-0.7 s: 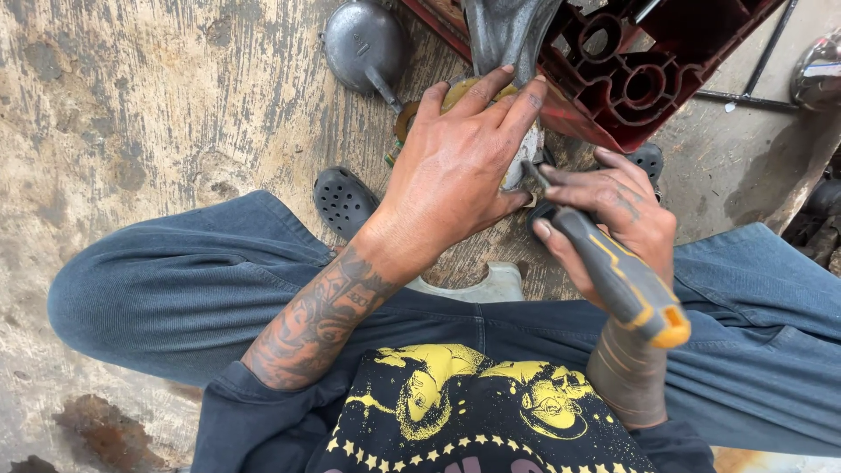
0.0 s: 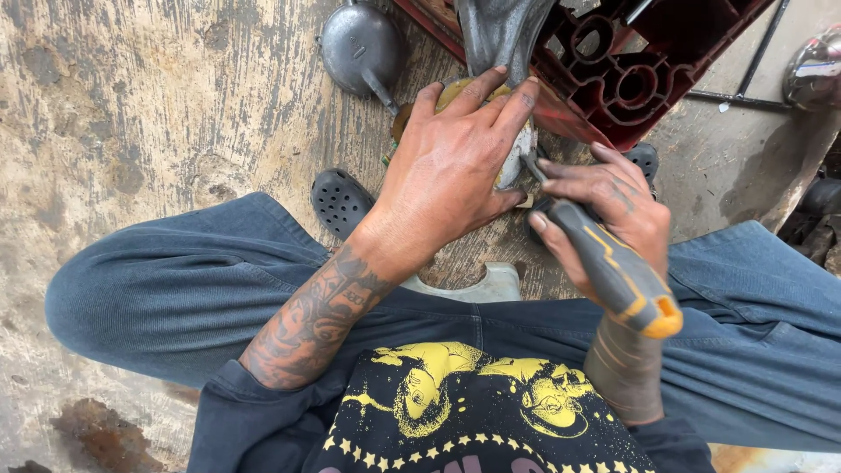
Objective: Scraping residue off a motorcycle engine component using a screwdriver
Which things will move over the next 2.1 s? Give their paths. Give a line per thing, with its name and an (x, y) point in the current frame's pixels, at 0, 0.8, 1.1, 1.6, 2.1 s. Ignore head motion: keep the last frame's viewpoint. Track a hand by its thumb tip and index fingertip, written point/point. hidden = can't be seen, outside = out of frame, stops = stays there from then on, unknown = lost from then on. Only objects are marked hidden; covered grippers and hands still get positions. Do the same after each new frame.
screwdriver with gray and orange handle: (601, 255) (591, 247) (688, 226) (677, 281) (734, 283)
left hand: (518, 200)/(531, 85) (515, 198)/(531, 86) (525, 211)/(568, 92) (564, 243)/(673, 161) (563, 308)/(683, 280)
right hand: (532, 216)/(547, 194) (525, 208)/(540, 186) (633, 182)/(662, 157) (639, 233)/(648, 211) (705, 240)/(654, 257)

